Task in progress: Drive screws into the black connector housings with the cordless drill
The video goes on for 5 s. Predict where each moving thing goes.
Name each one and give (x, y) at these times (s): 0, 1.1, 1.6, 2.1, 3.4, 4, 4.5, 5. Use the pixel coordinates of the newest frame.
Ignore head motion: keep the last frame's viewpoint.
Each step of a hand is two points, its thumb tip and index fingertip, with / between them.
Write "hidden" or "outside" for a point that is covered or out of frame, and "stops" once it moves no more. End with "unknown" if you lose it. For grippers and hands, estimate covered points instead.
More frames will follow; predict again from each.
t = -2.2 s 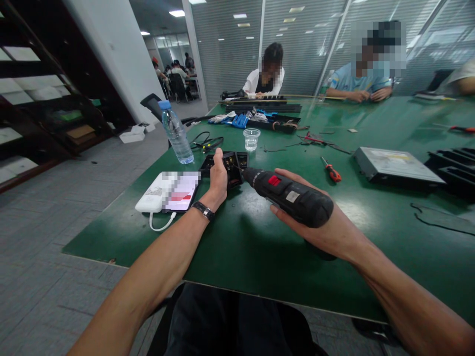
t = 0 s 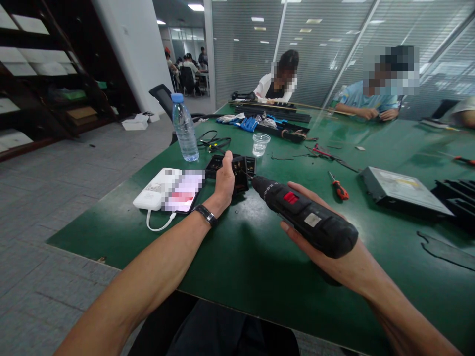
right hand: (284, 222)/(285, 185) (283, 223)/(285, 186) (283, 222)/(285, 185) (284, 224)/(287, 185) (283, 223)/(285, 186) (285, 229)/(285, 185) (288, 233)/(286, 184) (284, 228)/(285, 185)

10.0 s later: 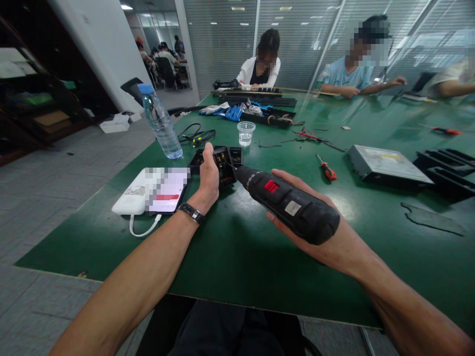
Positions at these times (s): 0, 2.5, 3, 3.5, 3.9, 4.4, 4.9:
black cordless drill: (289, 204) (285, 205) (287, 205) (284, 205) (282, 205) (288, 200) (305, 194)
black connector housing: hidden hidden (224, 167) (225, 170) (225, 173) (228, 177) (225, 179)
right hand: (277, 223)/(269, 172) (276, 225)/(269, 173) (277, 226)/(269, 173) (276, 225)/(269, 174) (275, 226)/(269, 174) (272, 214)/(272, 173) (277, 208)/(282, 170)

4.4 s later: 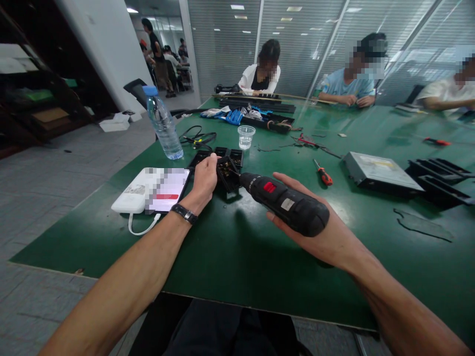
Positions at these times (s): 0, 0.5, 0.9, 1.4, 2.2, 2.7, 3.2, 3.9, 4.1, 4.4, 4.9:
black cordless drill: (286, 203) (302, 197) (316, 189) (327, 185) (329, 182) (330, 172) (328, 173) (335, 170) (332, 172) (330, 174) (334, 172)
black connector housing: (228, 179) (225, 180) (221, 177) (235, 197) (235, 197) (235, 197) (235, 197) (235, 197) (237, 196) (241, 192) (258, 185)
left hand: (216, 150)/(223, 161) (214, 153)/(221, 165) (211, 152)/(219, 164) (228, 171)/(235, 177) (235, 171)/(240, 170) (245, 175)/(254, 177) (256, 183)/(263, 187) (253, 186)/(244, 170) (253, 204)/(228, 181) (240, 202)/(232, 177) (244, 181)/(261, 179)
right hand: (270, 216)/(271, 176) (275, 210)/(280, 173) (285, 205)/(285, 186) (299, 193)/(305, 209) (308, 190)/(306, 204) (311, 176)/(307, 192) (311, 174)/(306, 186) (316, 173)/(313, 184) (312, 174)/(309, 182) (309, 175)/(307, 185) (311, 175)/(312, 176)

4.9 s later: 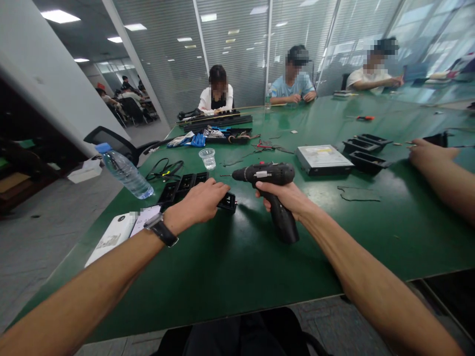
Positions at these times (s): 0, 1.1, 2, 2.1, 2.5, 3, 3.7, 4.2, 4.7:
black connector housing: (223, 202) (226, 192) (223, 196) (226, 192) (230, 191) (237, 193) (237, 201) (236, 207) hidden
left hand: (210, 202)/(226, 195) (224, 192)/(231, 195) (208, 199)/(230, 185) (211, 197)/(232, 183) (218, 200)/(229, 178) (230, 205)/(233, 181) (238, 202)/(234, 189) (244, 199)/(246, 200) unknown
right hand: (251, 186)/(258, 184) (252, 186)/(257, 185) (253, 186)/(258, 186) (252, 186)/(258, 188) (253, 181)/(257, 180) (249, 187)/(254, 184) (247, 191)/(252, 188) stops

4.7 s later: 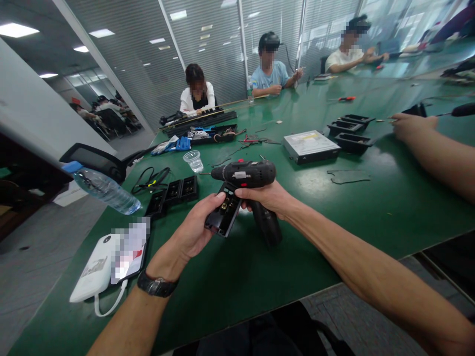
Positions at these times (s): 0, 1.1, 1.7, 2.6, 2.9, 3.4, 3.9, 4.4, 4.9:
black connector housing: hidden (202, 206) (203, 205) (216, 208) (221, 209) (213, 208) (216, 208) (211, 208) (195, 201)

